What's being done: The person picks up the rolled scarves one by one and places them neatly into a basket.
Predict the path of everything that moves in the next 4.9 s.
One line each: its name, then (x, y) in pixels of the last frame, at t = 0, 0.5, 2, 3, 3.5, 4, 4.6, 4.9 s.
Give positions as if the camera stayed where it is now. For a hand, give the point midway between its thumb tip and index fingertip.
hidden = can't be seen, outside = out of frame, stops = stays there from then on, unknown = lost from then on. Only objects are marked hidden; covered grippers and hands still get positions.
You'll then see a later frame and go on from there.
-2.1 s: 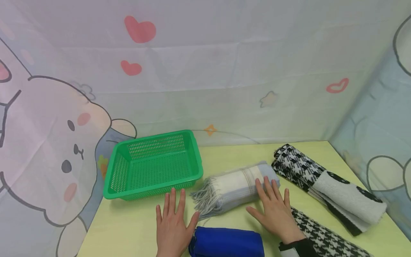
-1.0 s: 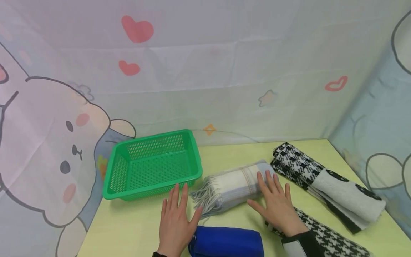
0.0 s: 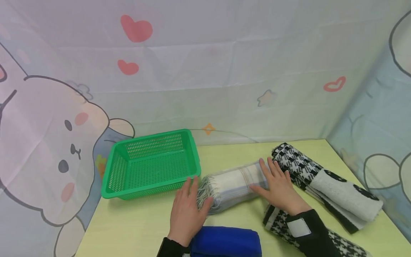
royal blue rolled scarf: (225, 243) (225, 243) (225, 243) (225, 243) (225, 243) (231, 239) (237, 238) (237, 236)
right hand: (257, 169) (258, 164) (268, 159) (268, 164) stops

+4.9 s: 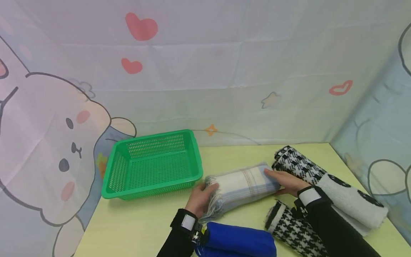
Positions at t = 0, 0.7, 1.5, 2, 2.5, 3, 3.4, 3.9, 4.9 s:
cream and light blue plaid rolled scarf: (241, 188) (241, 187) (247, 184) (250, 178) (240, 171) (227, 166) (216, 163) (204, 161) (182, 156)
left hand: (216, 179) (216, 178) (221, 176) (221, 169) (211, 161) (200, 156) (190, 152) (178, 150) (159, 149)
right hand: (268, 168) (267, 167) (274, 165) (278, 160) (270, 154) (258, 150) (248, 149) (237, 149) (217, 144)

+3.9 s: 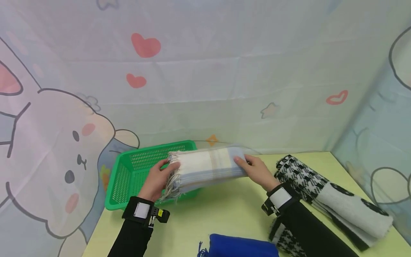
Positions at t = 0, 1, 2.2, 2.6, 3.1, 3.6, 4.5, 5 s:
cream and light blue plaid rolled scarf: (207, 168) (185, 164) (165, 160) (161, 159) (158, 160) (157, 163) stops
left hand: (181, 158) (162, 158) (144, 153) (141, 152) (139, 154) (139, 157) (138, 158) (143, 160)
right hand: (239, 156) (219, 152) (199, 148) (195, 147) (193, 150) (190, 151) stops

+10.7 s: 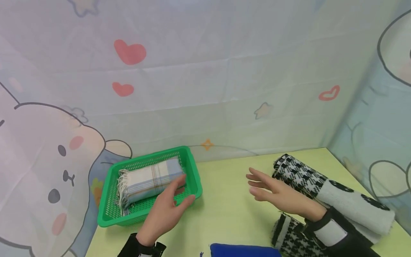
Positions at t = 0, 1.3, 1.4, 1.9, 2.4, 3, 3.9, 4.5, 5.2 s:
left hand: (198, 180) (205, 208) (205, 209) (203, 215) (206, 222) (207, 229) (208, 236) (211, 240) (216, 239)
right hand: (251, 174) (269, 197) (270, 198) (273, 203) (281, 213) (287, 225) (286, 240) (284, 248) (280, 246)

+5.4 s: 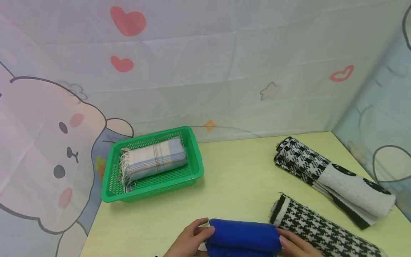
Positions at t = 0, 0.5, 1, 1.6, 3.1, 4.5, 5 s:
royal blue rolled scarf: (243, 238) (242, 237) (241, 240) (238, 238) (229, 222) (211, 196) (201, 186)
left hand: (217, 216) (219, 218) (220, 221) (218, 222) (206, 204) (189, 180) (180, 173)
right hand: (276, 225) (274, 224) (273, 225) (267, 223) (260, 205) (244, 177) (235, 169)

